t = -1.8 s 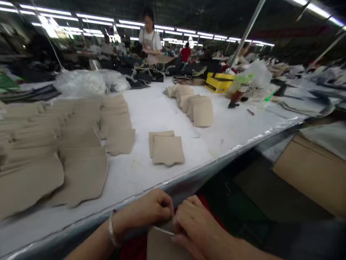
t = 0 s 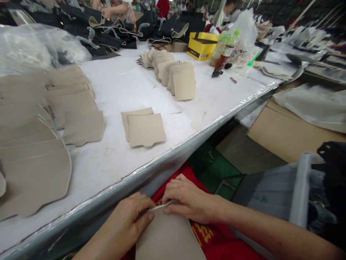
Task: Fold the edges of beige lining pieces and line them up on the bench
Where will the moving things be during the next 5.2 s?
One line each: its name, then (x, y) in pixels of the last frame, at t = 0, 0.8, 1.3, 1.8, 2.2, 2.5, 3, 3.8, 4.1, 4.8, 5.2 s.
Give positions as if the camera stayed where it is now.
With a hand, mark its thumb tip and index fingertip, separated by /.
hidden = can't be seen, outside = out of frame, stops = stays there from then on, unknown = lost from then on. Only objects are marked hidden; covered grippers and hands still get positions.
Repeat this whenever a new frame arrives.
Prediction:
beige lining piece with tab: (169, 240) (169, 246) (170, 236) (170, 221) (174, 237) (173, 238) (187, 180) (202, 115) (200, 100) (186, 88) (186, 88)
beige lining piece with tab: (146, 130) (146, 130) (146, 130) (146, 130) (146, 130) (146, 130) (146, 130) (148, 130) (149, 131) (152, 141) (162, 161)
left hand: (155, 213)/(159, 220) (172, 208)/(170, 224) (150, 208)/(146, 228) (155, 214)/(154, 215) (156, 207)/(148, 222) (157, 203)/(143, 220) unknown
right hand: (165, 212)/(166, 211) (169, 213)/(171, 213) (168, 202)/(168, 205) (160, 208)/(162, 207) (155, 210)/(160, 211) (154, 206)/(164, 210) (170, 196)/(174, 201) (213, 102)/(217, 86) (208, 75)/(209, 77) (177, 102)/(176, 106) (164, 143)/(162, 139)

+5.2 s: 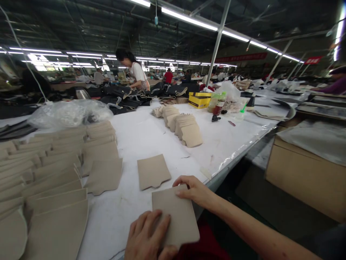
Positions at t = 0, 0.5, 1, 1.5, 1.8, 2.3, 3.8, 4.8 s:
beige lining piece with tab: (175, 217) outside outside outside outside outside outside outside
left hand: (165, 234)/(168, 215) (164, 254)/outside (161, 259)/outside (158, 247)/(157, 257) (163, 249)/(162, 259) (168, 254)/(174, 259) outside outside
right hand: (177, 195)/(174, 189) (173, 259)/(167, 250) outside/(171, 256) outside outside outside outside outside

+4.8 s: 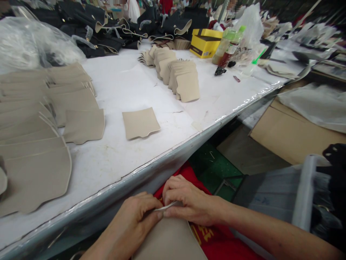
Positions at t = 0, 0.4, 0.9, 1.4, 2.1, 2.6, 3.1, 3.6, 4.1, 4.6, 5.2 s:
beige lining piece with tab: (188, 87) (188, 87) (188, 87) (188, 87) (188, 87) (188, 87) hidden hidden hidden hidden (194, 111)
beige lining piece with tab: (170, 242) (165, 239) (172, 219) (180, 105) (192, 118) hidden (221, 21) (209, 41) (214, 62) (214, 62) (237, 81)
left hand: (164, 211)/(165, 224) (158, 211)/(158, 226) (154, 206)/(151, 223) (151, 122)/(152, 126) (159, 115)/(160, 126) (166, 99)/(168, 106) (152, 125)/(155, 128) (148, 131)/(152, 131) (147, 132)/(153, 131) (147, 132)/(152, 131) (212, 136)/(221, 124)
right hand: (163, 218)/(169, 212) (173, 212)/(180, 211) (169, 207)/(177, 212) (178, 135)/(175, 116) (178, 121)/(182, 127) (188, 109)/(192, 109) (194, 91)/(195, 88) (191, 96)/(190, 79) (190, 86)/(191, 82) (193, 92)/(192, 91) (196, 98)/(196, 97)

